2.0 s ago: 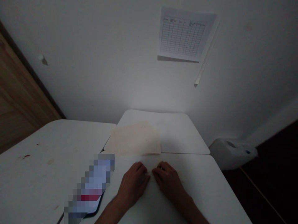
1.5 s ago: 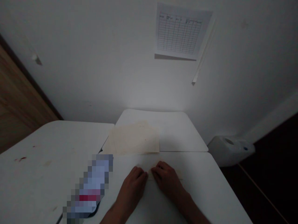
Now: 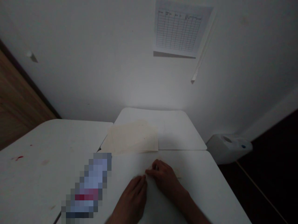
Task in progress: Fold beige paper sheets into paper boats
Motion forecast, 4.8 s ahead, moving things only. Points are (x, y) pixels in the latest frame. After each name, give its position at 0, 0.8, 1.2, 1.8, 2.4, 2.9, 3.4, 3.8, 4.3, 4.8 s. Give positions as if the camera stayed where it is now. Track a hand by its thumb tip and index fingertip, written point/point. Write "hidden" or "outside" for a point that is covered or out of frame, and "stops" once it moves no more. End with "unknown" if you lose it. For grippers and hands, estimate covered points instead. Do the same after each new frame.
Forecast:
folded beige paper: (150, 171) (150, 171) (151, 171) (151, 171) (150, 171) (151, 169) (157, 165) stops
left hand: (141, 192)/(149, 183) (137, 187)/(148, 179) (132, 195)/(148, 181) (135, 194)/(149, 181) (131, 198)/(149, 183) (134, 199)/(147, 188) (155, 170)/(157, 170) (158, 170)/(161, 170) (159, 169)/(160, 170) (158, 169)/(163, 161)
right hand: (151, 174)/(146, 173) (149, 175)/(146, 174) (150, 176)/(145, 173) (153, 174)/(146, 172) (153, 175)/(146, 171) (166, 165)/(163, 158) (166, 165)/(165, 154) (166, 165)/(164, 155) (170, 162)/(167, 155) (170, 165)/(165, 166)

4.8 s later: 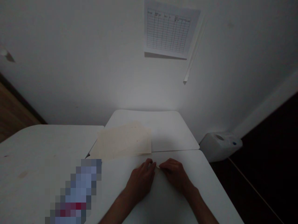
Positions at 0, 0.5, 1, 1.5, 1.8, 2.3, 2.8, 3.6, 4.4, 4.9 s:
folded beige paper: (152, 168) (153, 168) (153, 168) (154, 168) (155, 168) (154, 167) (153, 167) (153, 168) (147, 175) (150, 171)
left hand: (151, 172)/(156, 164) (149, 175)/(158, 169) (149, 176)/(160, 170) (150, 176)/(160, 170) (150, 176)/(159, 172) (150, 175)/(157, 172) (149, 175)/(155, 171) (149, 173)/(155, 170) (141, 191)/(143, 188) (136, 191)/(145, 183)
right hand: (164, 168)/(158, 169) (166, 169)/(158, 170) (166, 168)/(158, 166) (167, 170)/(160, 166) (169, 169)/(163, 166) (165, 172)/(156, 165) (166, 172)/(154, 163) (170, 171)/(162, 165) (172, 167)/(165, 161) (159, 173)/(164, 163)

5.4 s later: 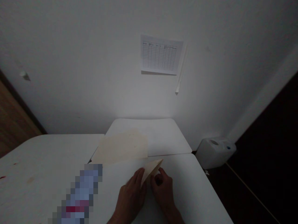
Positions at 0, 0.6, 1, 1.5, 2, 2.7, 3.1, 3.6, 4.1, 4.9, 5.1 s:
folded beige paper: (150, 171) (150, 180) (149, 183) (142, 186) (146, 186) (148, 183) (149, 189) (148, 195) (149, 199) (152, 191) (151, 188)
left hand: (142, 182)/(145, 172) (142, 174)/(146, 169) (140, 179)/(144, 172) (138, 179)/(143, 166) (139, 178)/(144, 171) (139, 183)/(146, 179) (141, 188)/(146, 175) (149, 173)/(150, 173) (148, 174)/(149, 175) (148, 175)/(149, 180) (146, 174)/(147, 177)
right hand: (151, 175)/(152, 171) (157, 172)/(155, 170) (158, 173)/(155, 172) (158, 179)/(153, 175) (154, 178)/(152, 174) (160, 176)/(154, 175) (155, 178)/(154, 171) (152, 183)/(153, 173) (153, 179)/(152, 179) (157, 174)/(156, 176) (158, 176)/(156, 175)

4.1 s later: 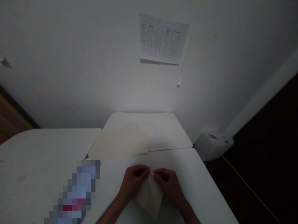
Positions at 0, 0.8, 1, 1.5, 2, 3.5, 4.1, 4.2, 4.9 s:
folded beige paper: (150, 195) (153, 188) (152, 184) (151, 186) (152, 186) (149, 185) (147, 184) (147, 184) (150, 182)
left hand: (149, 171)/(150, 171) (149, 171)/(150, 176) (146, 170)/(148, 173) (142, 177)/(153, 171) (142, 177)/(152, 171) (143, 177)/(151, 173) (126, 196)/(139, 186) (125, 197)/(138, 187) (148, 192)/(154, 193)
right hand: (154, 176)/(153, 175) (159, 170)/(157, 172) (159, 172)/(156, 170) (157, 174)/(152, 172) (165, 182)/(159, 177) (156, 178)/(148, 164) stops

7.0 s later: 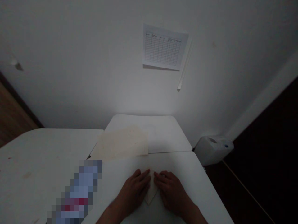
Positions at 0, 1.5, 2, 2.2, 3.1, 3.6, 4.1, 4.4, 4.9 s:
left hand: (145, 186)/(152, 180) (139, 194)/(145, 184) (134, 191)/(143, 187) (134, 190)/(144, 186) (135, 193)/(139, 193) (138, 183)/(139, 186) (136, 183)/(138, 187) (136, 184)/(138, 187) (130, 194)/(150, 186)
right hand: (161, 190)/(152, 182) (160, 188)/(156, 187) (158, 189)/(152, 187) (158, 189)/(153, 188) (163, 188)/(159, 189) (161, 181)/(160, 176) stops

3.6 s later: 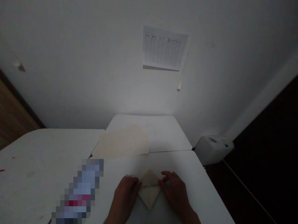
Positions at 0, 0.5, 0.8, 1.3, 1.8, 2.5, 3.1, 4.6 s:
left hand: (140, 181)/(140, 184) (137, 182)/(139, 185) (137, 182)/(139, 186) (131, 192)/(151, 184) (147, 185)/(148, 191) (147, 184)/(147, 188) stops
right hand: (162, 179)/(161, 174) (162, 179)/(161, 173) (161, 178)/(160, 174) (162, 179)/(160, 174) (161, 179)/(159, 176) (159, 186)/(153, 187) (168, 191)/(159, 185) (161, 182)/(162, 187)

